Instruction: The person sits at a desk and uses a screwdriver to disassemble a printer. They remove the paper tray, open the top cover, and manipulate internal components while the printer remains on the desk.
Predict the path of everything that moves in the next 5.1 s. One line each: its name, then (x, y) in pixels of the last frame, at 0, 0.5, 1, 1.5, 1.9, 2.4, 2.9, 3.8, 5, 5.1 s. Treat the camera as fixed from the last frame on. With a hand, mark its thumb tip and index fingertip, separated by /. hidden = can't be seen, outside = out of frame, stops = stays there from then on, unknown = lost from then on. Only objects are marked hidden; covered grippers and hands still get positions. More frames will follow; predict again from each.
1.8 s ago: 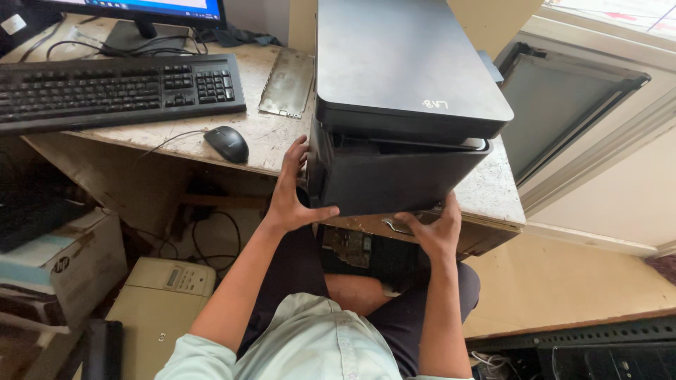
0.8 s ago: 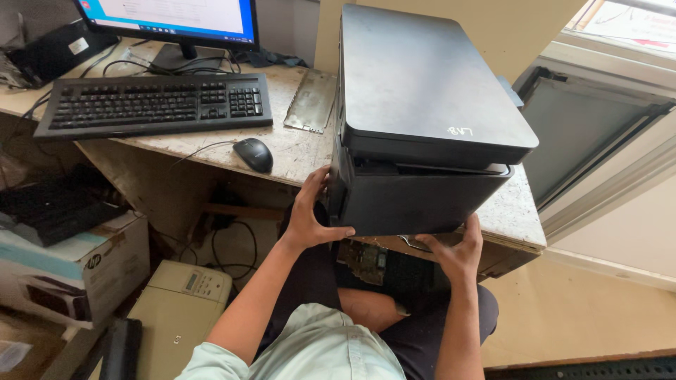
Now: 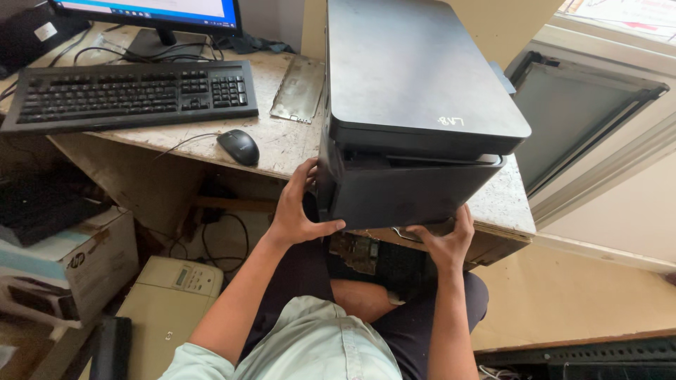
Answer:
black printer side panel: (407, 195) (406, 194) (404, 194) (401, 198) (401, 195) (400, 201) (425, 209) (442, 208) (435, 211) (438, 214)
left hand: (343, 222)/(317, 157) (341, 220)/(315, 156) (340, 217)/(319, 156) (340, 222)/(318, 159) (341, 222)/(317, 161) (341, 222)/(318, 162) (358, 245)/(325, 174) (373, 232)/(345, 183) (370, 235)/(345, 190) (374, 240)/(348, 198)
right hand: (406, 223)/(441, 199) (407, 225)/(440, 193) (414, 225)/(451, 190) (536, 134)/(499, 110) (495, 175)/(535, 123) (413, 237)/(446, 186) (419, 231)/(466, 206) (426, 238)/(411, 218) (437, 235)/(402, 214) (440, 236)/(401, 211)

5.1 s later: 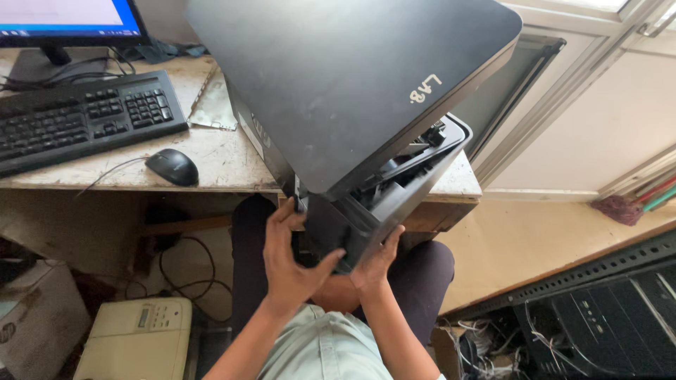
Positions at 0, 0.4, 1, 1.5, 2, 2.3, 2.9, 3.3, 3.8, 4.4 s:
left hand: (337, 246)/(303, 209) (330, 240)/(295, 208) (323, 240)/(292, 206) (348, 256)/(290, 206) (346, 255)/(293, 200) (343, 254)/(289, 201) (355, 260)/(304, 203) (351, 253)/(301, 198) (347, 251)/(298, 200) (355, 258)/(298, 205)
right hand: (401, 226)/(360, 207) (397, 224)/(366, 209) (391, 227)/(363, 211) (390, 227)/(366, 213) (385, 230)/(373, 227) (448, 210)/(455, 193) (462, 169)/(445, 149) (453, 178)/(439, 164) (444, 175)/(426, 172) (448, 175)/(432, 172)

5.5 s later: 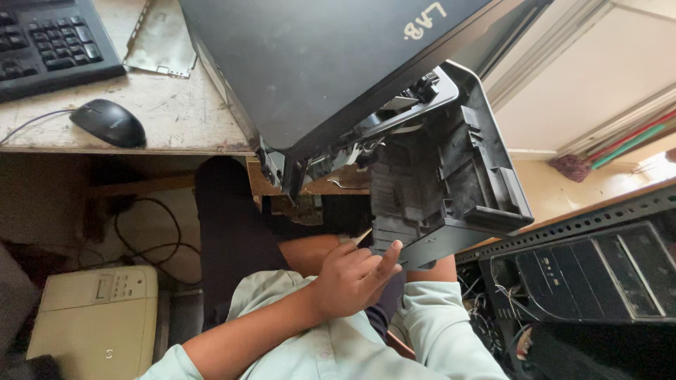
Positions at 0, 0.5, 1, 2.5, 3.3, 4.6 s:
black printer side panel: (449, 179) (449, 182) (451, 178) (343, 204) (326, 222) (327, 206)
left hand: (397, 272)/(401, 241) (377, 270)/(394, 236) (379, 260)/(389, 231) (264, 215)/(251, 179) (242, 211)/(239, 199) (301, 235)/(227, 175)
right hand: (437, 148)/(414, 136) (441, 161)/(420, 149) (439, 157)/(418, 146) (430, 166)/(411, 152) (445, 194)/(419, 161) (426, 188)/(403, 159)

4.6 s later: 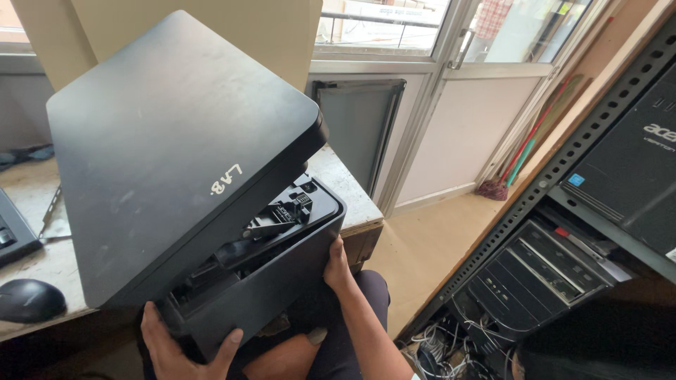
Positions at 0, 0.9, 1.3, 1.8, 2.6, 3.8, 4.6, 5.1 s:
black printer side panel: (259, 293) (264, 283) (261, 284) (245, 292) (250, 275) (245, 287) stops
left hand: (238, 329)/(150, 301) (227, 323)/(156, 296) (234, 315)/(154, 294) (230, 313)/(154, 292) (221, 317)/(150, 293) (203, 328)/(132, 282) (185, 319)/(125, 266) (180, 327)/(122, 277)
right hand: (341, 243)/(319, 226) (336, 241)/(317, 224) (329, 240)/(316, 215) (274, 228)/(333, 180) (306, 306)/(377, 248) (344, 200)/(301, 170) (345, 169)/(305, 149) (335, 146)/(290, 160)

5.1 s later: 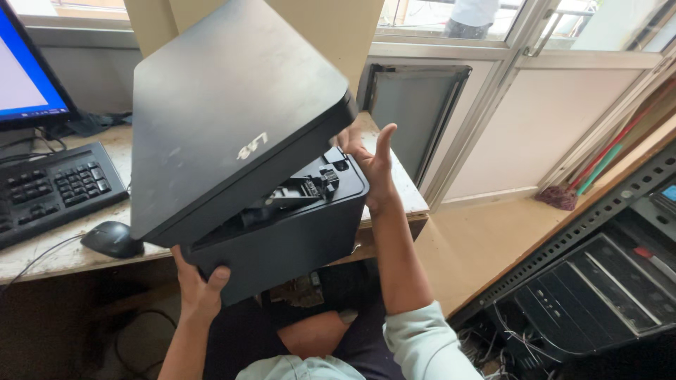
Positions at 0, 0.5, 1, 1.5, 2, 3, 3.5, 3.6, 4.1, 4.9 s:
black multifunction printer: (245, 153) (245, 153) (247, 156) (252, 150) (255, 162) (280, 142) (286, 147) (287, 149) (284, 149) (280, 166)
black printer side panel: (283, 251) (278, 250) (279, 248) (284, 249) (280, 252) (339, 200) (342, 197) (344, 202) (350, 227) (292, 249)
left hand: (227, 274)/(185, 224) (186, 254)/(182, 229) (188, 255)/(172, 223) (193, 256)/(192, 224) (191, 261)/(185, 219) (293, 235)/(246, 202) (300, 242)/(264, 220) (301, 246)/(266, 225) (304, 264)/(275, 239) (230, 270)/(217, 247)
right hand: (389, 124)/(341, 136) (374, 169)/(338, 149) (348, 215)/(340, 188) (359, 187)/(384, 114) (341, 170)/(350, 131) (394, 131)/(388, 110) (366, 187)/(380, 167) (369, 188)/(381, 170) (404, 195)/(393, 178) (324, 258)/(347, 246)

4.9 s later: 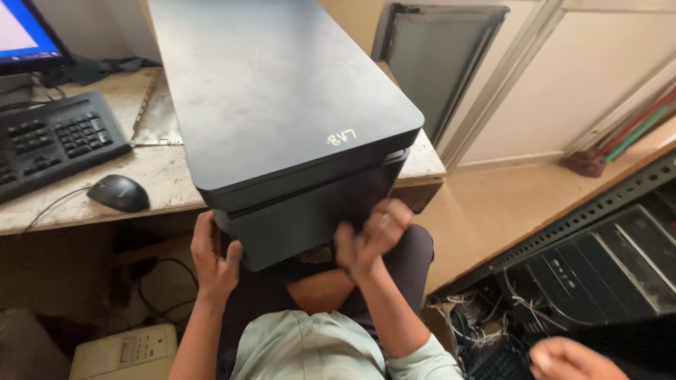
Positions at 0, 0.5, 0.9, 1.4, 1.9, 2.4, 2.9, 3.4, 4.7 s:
black multifunction printer: (296, 127) (293, 129) (286, 128) (283, 127) (290, 120) (288, 118) (258, 134) (243, 124) (256, 110)
black printer side panel: (306, 220) (305, 217) (298, 221) (296, 219) (299, 217) (310, 216) (270, 234) (224, 228) (270, 228)
left hand: (240, 239)/(227, 212) (229, 242)/(223, 208) (225, 240)/(220, 201) (226, 241)/(211, 196) (233, 239)/(217, 195) (239, 235)/(220, 196) (186, 231)/(178, 211) (122, 203)/(151, 173) (308, 219)/(277, 154)
right hand: (341, 232)/(366, 220) (256, 324)/(280, 302) (299, 339)/(309, 314) (315, 289)/(332, 280) (350, 236)/(351, 231) (391, 182)/(378, 154) (359, 219)/(372, 170) (301, 252)/(356, 175) (293, 227)/(344, 163)

